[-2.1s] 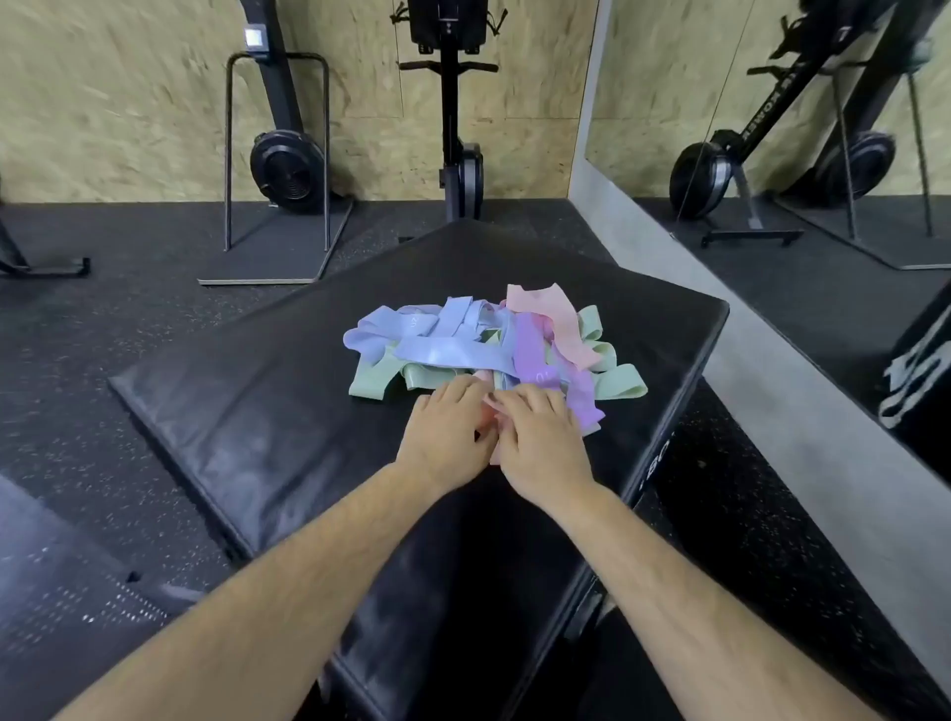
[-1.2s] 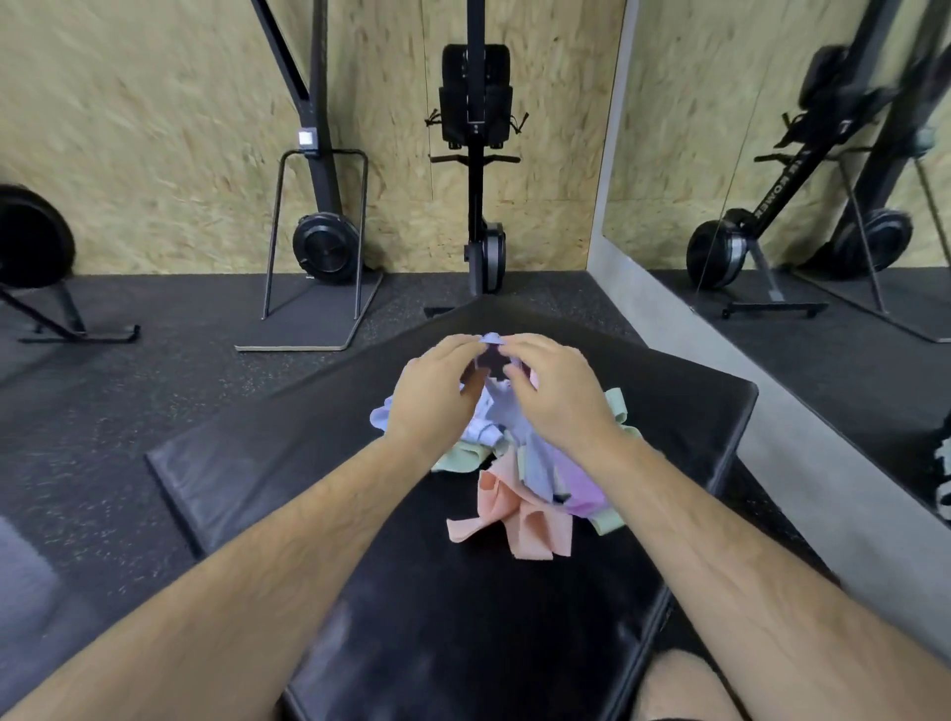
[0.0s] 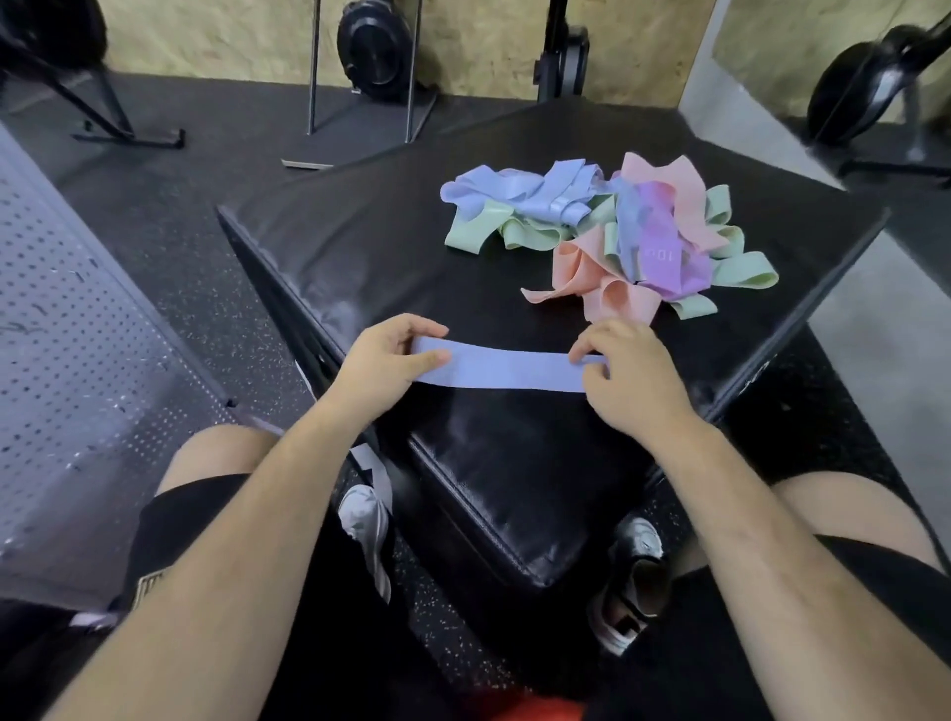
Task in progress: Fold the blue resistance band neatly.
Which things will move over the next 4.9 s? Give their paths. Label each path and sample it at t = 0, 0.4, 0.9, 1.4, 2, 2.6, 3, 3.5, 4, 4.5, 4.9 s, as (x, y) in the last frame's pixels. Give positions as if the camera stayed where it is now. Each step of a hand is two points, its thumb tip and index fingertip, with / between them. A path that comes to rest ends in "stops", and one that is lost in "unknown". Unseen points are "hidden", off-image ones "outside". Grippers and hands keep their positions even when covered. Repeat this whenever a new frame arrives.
blue resistance band: (505, 369) (549, 371) (549, 373) (507, 369) (522, 372) (497, 373) (493, 373) (489, 372) (527, 386) stops
blue resistance band: (627, 226) (627, 226) (627, 226) (627, 226) (627, 226) (627, 226) (627, 226) (627, 226) (627, 226) (628, 203) (601, 224)
left hand: (446, 357)/(445, 337) (438, 345)/(446, 331) (430, 347)/(425, 331) (412, 353)/(421, 335) (493, 365)/(483, 322) (587, 379)/(573, 344) (587, 379)/(594, 337) (586, 380)/(598, 344) (617, 277)/(617, 275) (615, 255)/(636, 239) (583, 256)/(598, 253)
right hand: (600, 368)/(574, 366) (456, 353)/(442, 324) (441, 344)/(446, 348) (502, 351)/(514, 352) (534, 349)/(548, 355) (583, 358)/(592, 362) (626, 368)/(631, 367) (654, 363)/(633, 370) (630, 281)/(617, 266) (636, 261)/(626, 256) (596, 258)/(584, 248)

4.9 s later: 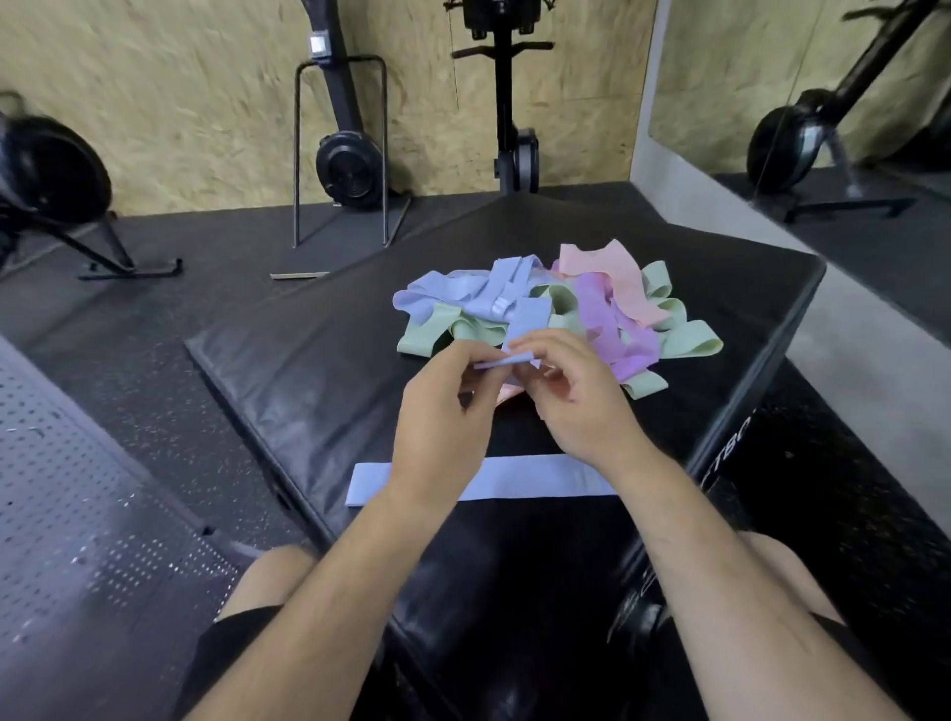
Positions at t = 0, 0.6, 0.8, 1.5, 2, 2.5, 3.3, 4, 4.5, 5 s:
blue resistance band: (525, 327) (487, 451) (468, 459) (443, 466) (515, 417) (468, 474) (487, 476) (499, 474) (530, 473) (467, 476)
left hand: (499, 369)/(512, 364) (405, 470)/(406, 445) (388, 455)/(383, 450) (357, 457)/(355, 451) (387, 470)/(396, 432) (403, 479)/(397, 436) (463, 481)/(459, 436) (457, 474)/(454, 431) (521, 472)/(515, 431) (581, 490)/(570, 435)
right hand: (518, 364)/(506, 356) (439, 454)/(439, 466) (421, 458)/(425, 464) (408, 453)/(431, 459) (410, 457)/(432, 459) (447, 462)/(481, 461) (464, 463)/(506, 465) (516, 464)/(555, 458) (552, 467)/(559, 461) (582, 464)/(582, 452)

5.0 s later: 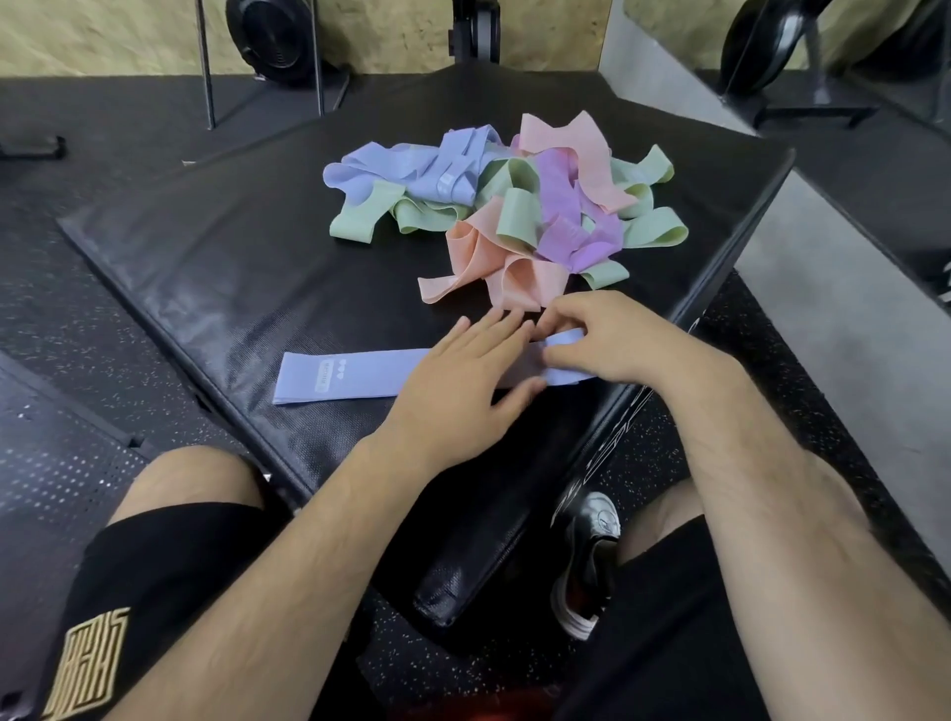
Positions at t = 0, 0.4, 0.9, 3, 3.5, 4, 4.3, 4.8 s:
blue resistance band: hidden hidden hidden hidden (501, 171) (404, 86) (421, 221) (442, 447)
left hand: (535, 378)/(526, 324) (522, 382)/(529, 351) (526, 380)/(533, 358) unknown
right hand: (538, 354)/(538, 342) (579, 350)/(563, 346) (550, 369)/(547, 357) (489, 188)/(490, 153) (545, 200)/(548, 157) outside outside (454, 424)/(440, 424)

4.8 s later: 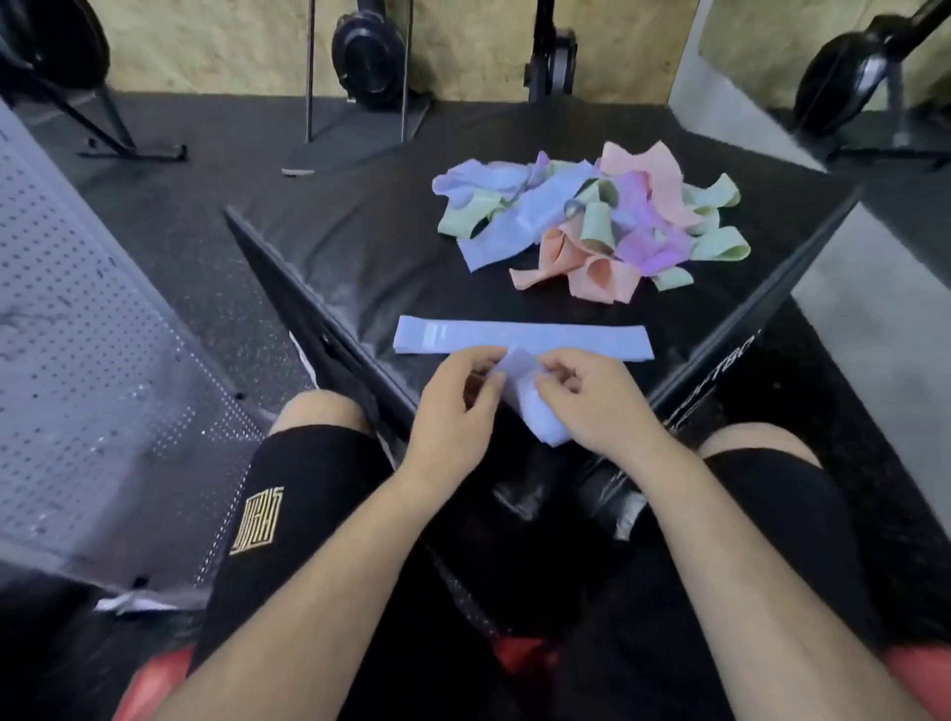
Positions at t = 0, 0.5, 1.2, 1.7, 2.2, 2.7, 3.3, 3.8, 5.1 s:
blue resistance band: (532, 398) (519, 411) (501, 324) (505, 339) (519, 342) (516, 336) (531, 334) (537, 337) (518, 342)
left hand: (496, 377)/(506, 357) (489, 379)/(496, 363) (413, 310)/(412, 295) (407, 317)/(408, 304) (460, 340)/(458, 308) (472, 343)/(458, 305) (528, 352)/(514, 311) (526, 346)/(512, 308) (589, 355)/(599, 323)
right hand: (542, 383)/(532, 380) (516, 391)/(508, 388) (480, 314)/(491, 319) (472, 330)/(492, 330) (478, 325)/(494, 329) (517, 329)/(546, 332) (542, 334)/(559, 331) (570, 338)/(590, 331) (633, 342)/(625, 345)

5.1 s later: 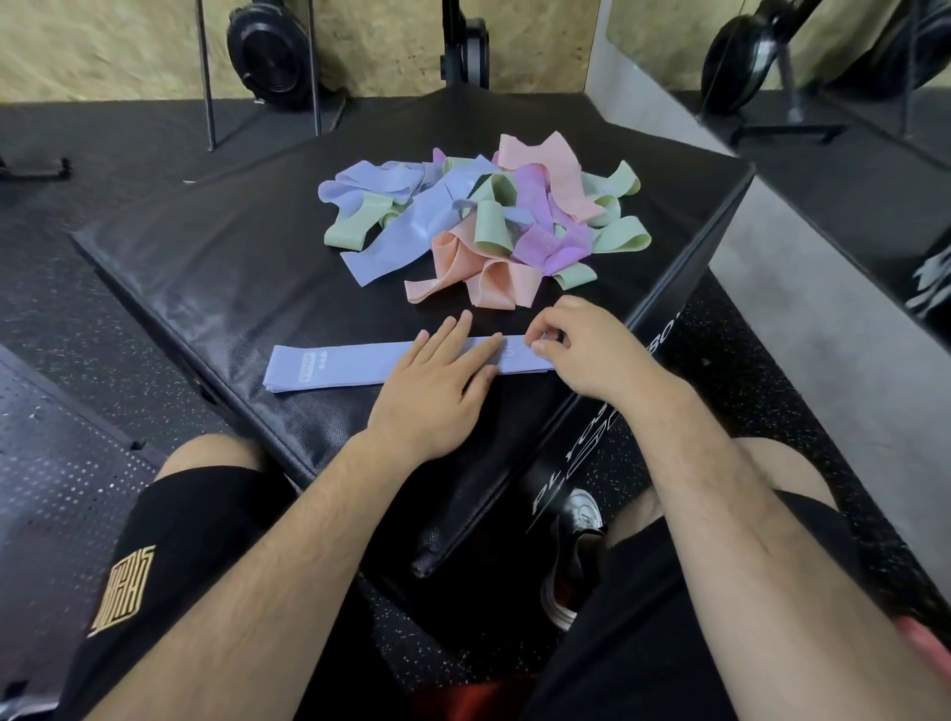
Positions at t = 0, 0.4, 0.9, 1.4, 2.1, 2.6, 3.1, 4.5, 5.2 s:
blue resistance band: (416, 227) (416, 227) (416, 227) (416, 211) (401, 228) (353, 232) (368, 125) (381, 465) (443, 378)
left hand: (488, 363)/(497, 326) (462, 346)/(469, 300) (368, 292)/(372, 268) (344, 278)/(361, 269) (323, 254)/(332, 250) (278, 209)/(286, 199) outside (325, 448)/(328, 394) (291, 334)/(293, 327)
right hand: (536, 342)/(528, 346) (487, 324)/(478, 318) (407, 286)/(394, 274) (384, 292)/(375, 261) (367, 276)/(365, 277) (353, 215)/(346, 227) (310, 20)/(307, 50) (366, 442)/(367, 400) (370, 345)/(400, 363)

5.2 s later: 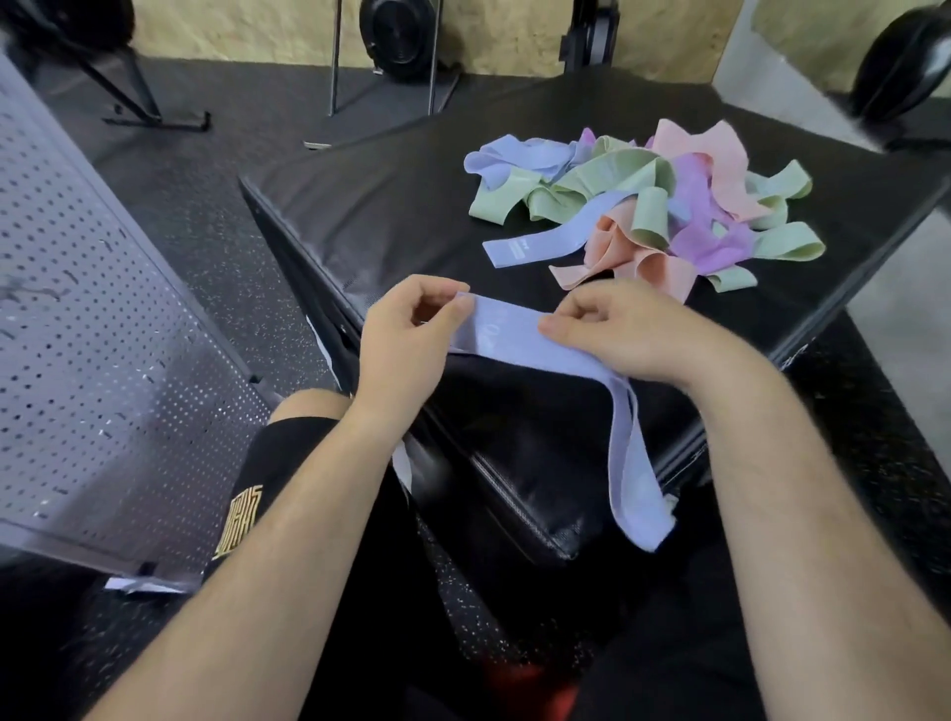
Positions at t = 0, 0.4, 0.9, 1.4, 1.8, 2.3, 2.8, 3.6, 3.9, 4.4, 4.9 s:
blue resistance band: (594, 366) (538, 334) (538, 338) (556, 346) (558, 329) (560, 335) (592, 335) (564, 334) stops
left hand: (462, 298)/(465, 291) (431, 298)/(427, 284) (436, 309)/(433, 291) (502, 320)/(493, 301) (517, 320)/(494, 289) (520, 325)/(503, 287) (574, 337)/(560, 297) (651, 349)/(631, 304) (654, 352)/(653, 309) (650, 360)/(651, 311) (544, 271)/(535, 249)
right hand: (539, 320)/(562, 343) (510, 308)/(527, 325) (507, 315)/(529, 324) (511, 315)/(533, 323) (565, 320)/(595, 325) (569, 335)/(603, 328) (636, 331)/(640, 330) (668, 333)/(666, 315) (693, 337)/(688, 324) (675, 329)/(673, 317) (574, 261)/(560, 242)

